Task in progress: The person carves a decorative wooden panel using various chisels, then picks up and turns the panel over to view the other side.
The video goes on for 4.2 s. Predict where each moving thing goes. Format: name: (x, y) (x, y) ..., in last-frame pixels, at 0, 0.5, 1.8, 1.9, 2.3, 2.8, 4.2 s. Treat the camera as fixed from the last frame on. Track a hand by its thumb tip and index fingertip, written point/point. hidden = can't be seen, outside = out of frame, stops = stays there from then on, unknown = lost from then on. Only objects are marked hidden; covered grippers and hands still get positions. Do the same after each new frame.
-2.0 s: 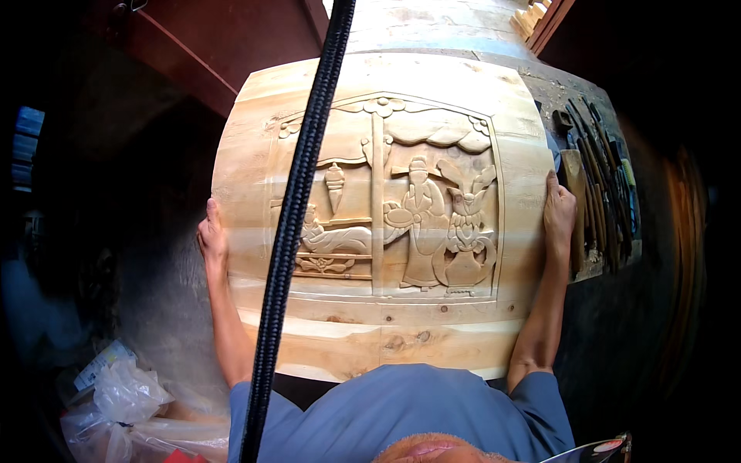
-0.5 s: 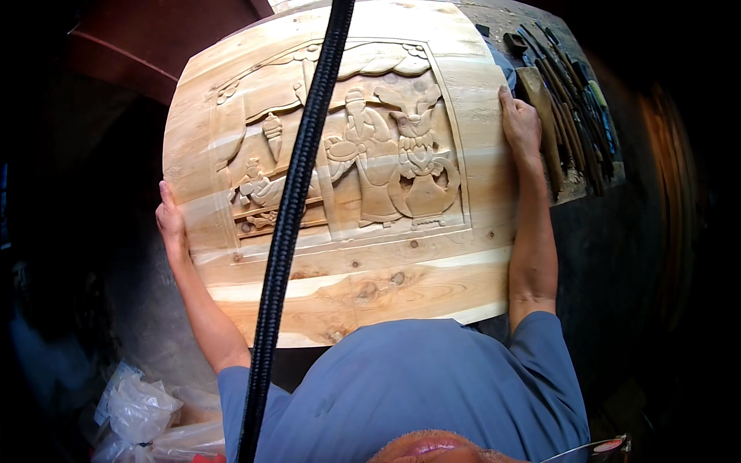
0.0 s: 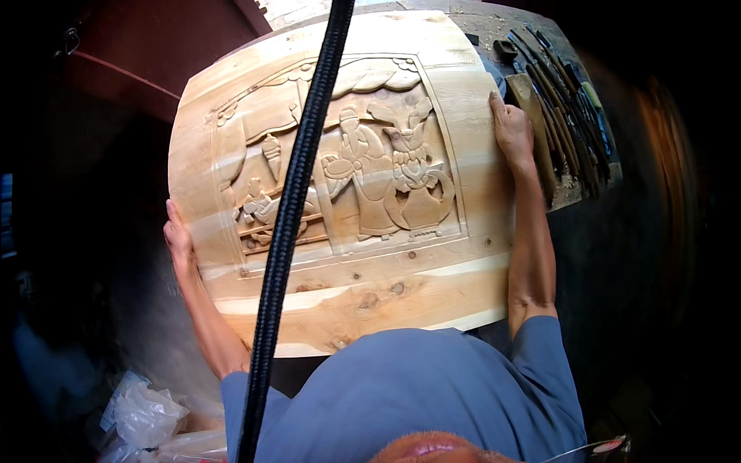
left hand: (171, 199)/(193, 205) (172, 205)/(191, 207) (172, 199)/(193, 205) (171, 198)/(193, 203) (173, 198)/(194, 207) (171, 203)/(178, 214) (413, 219)/(420, 210)
right hand: (492, 92)/(496, 115) (493, 96)/(498, 121) (488, 86)/(491, 106) (486, 84)/(490, 103) (491, 88)/(494, 109) (492, 90)/(494, 113) (524, 147)/(541, 129)

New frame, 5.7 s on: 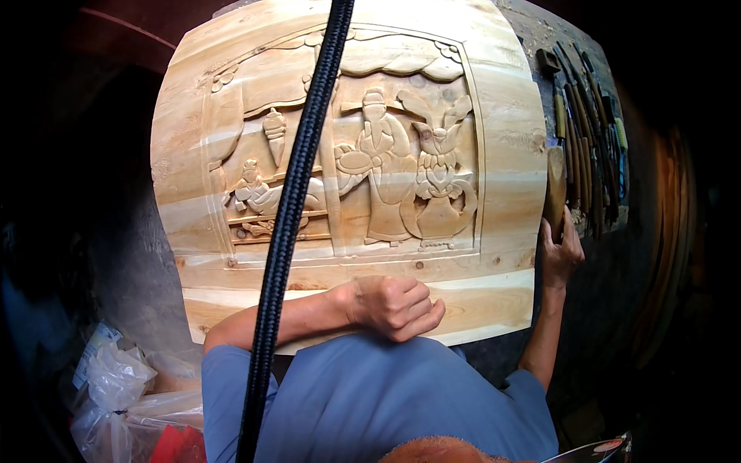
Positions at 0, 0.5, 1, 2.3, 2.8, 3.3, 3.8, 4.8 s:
wooden mallet: (556, 191) (555, 190) (557, 186) (558, 184) (558, 183) (557, 186) (573, 188) (581, 157)
left hand: (424, 305)/(434, 300) (446, 289)/(443, 287) (446, 284)/(443, 282) (392, 150)/(364, 101) (374, 148)/(363, 131) (370, 141)/(365, 135) (357, 138)/(355, 132) (362, 156)/(371, 150)
right hand: (548, 222)/(566, 204) (547, 219)/(565, 203) (547, 219)/(566, 202) (549, 217)/(567, 203) (550, 217)/(567, 203) (549, 219)/(566, 205) (550, 216)/(571, 209) (561, 159)/(574, 161)

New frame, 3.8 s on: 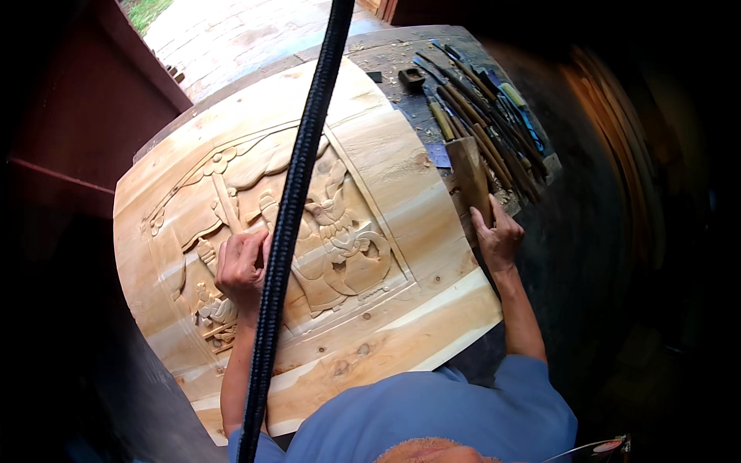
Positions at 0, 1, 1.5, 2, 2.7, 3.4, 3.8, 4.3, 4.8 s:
wooden mallet: (471, 179) (441, 159) stops
left hand: (268, 237)/(264, 233) (278, 250)/(279, 244) (270, 253)/(271, 246) (274, 251)/(277, 244) (274, 252)/(276, 244) (265, 248)/(267, 241) (271, 245)/(272, 240) stops
right hand: (475, 211)/(491, 194) (458, 158)/(470, 152) (506, 128)/(506, 124) (474, 141)/(480, 145) (435, 149)/(448, 147) (421, 148)/(438, 152) (513, 160)/(514, 159) (473, 167)/(483, 171) (462, 171)/(475, 171)

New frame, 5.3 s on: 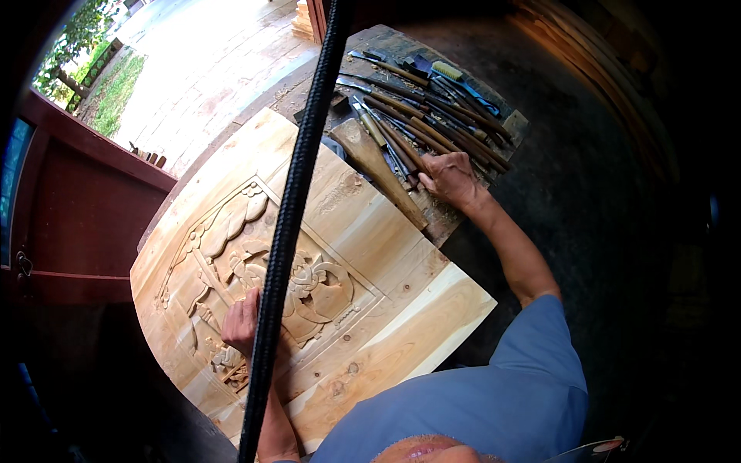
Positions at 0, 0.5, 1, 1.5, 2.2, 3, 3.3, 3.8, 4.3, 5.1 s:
long brown-handled chisel: hidden hidden hidden hidden hidden hidden (440, 132) (441, 141) (413, 133) (227, 313)
left hand: (258, 294)/(255, 290) (256, 295)/(254, 290) (255, 293)/(253, 290) (255, 293)/(253, 290) (255, 294)/(253, 290) (256, 293)/(253, 290) (256, 293)/(254, 289) (255, 293)/(253, 289) (255, 296)/(253, 291) (269, 318)/(273, 312)
right hand: (421, 176)/(432, 169) (412, 168)/(424, 166) (403, 170)/(421, 173) (453, 155)/(456, 154) (462, 148)/(464, 147) (426, 142)/(433, 138) (437, 142)/(440, 139) (436, 141)/(440, 147) (416, 132)/(418, 139) (339, 289)/(337, 290)

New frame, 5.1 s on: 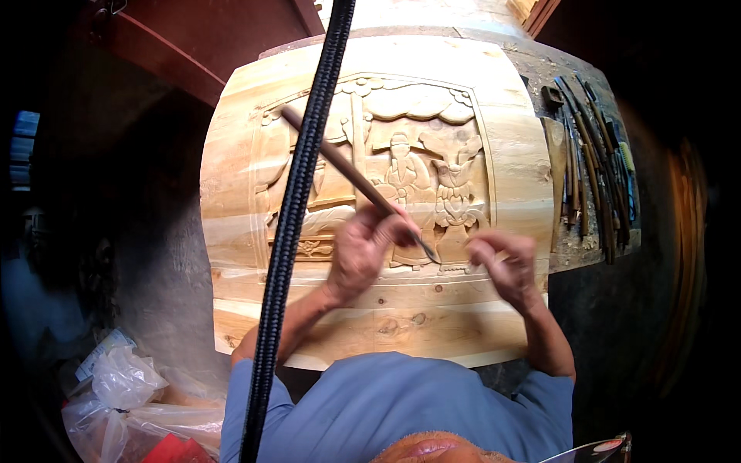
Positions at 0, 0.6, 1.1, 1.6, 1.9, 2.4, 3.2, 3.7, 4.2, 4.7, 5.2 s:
long brown-handled chisel: (357, 181) (287, 132) (308, 128) (307, 131) (306, 133) (472, 110) (564, 234) (598, 98) (591, 78) (384, 87) (322, 110)
left hand: (402, 219)/(406, 216) (358, 142)/(358, 136) (374, 146)/(373, 138) (378, 149)/(377, 139) (383, 148)/(380, 137) (436, 139)/(421, 131) (466, 223)/(485, 197) (450, 216)/(441, 213) (449, 214)/(447, 206) (402, 164)/(398, 139) (382, 139)/(379, 133)
right hand: (473, 244)/(469, 242) (562, 187)/(576, 172) (568, 188)/(573, 177) (568, 188)/(569, 180) (568, 187)/(568, 178) (568, 185)/(569, 179) (534, 228)/(527, 215) (593, 87)/(592, 94) (582, 67)/(586, 80) (340, 113)/(390, 114) (573, 167)/(582, 163)

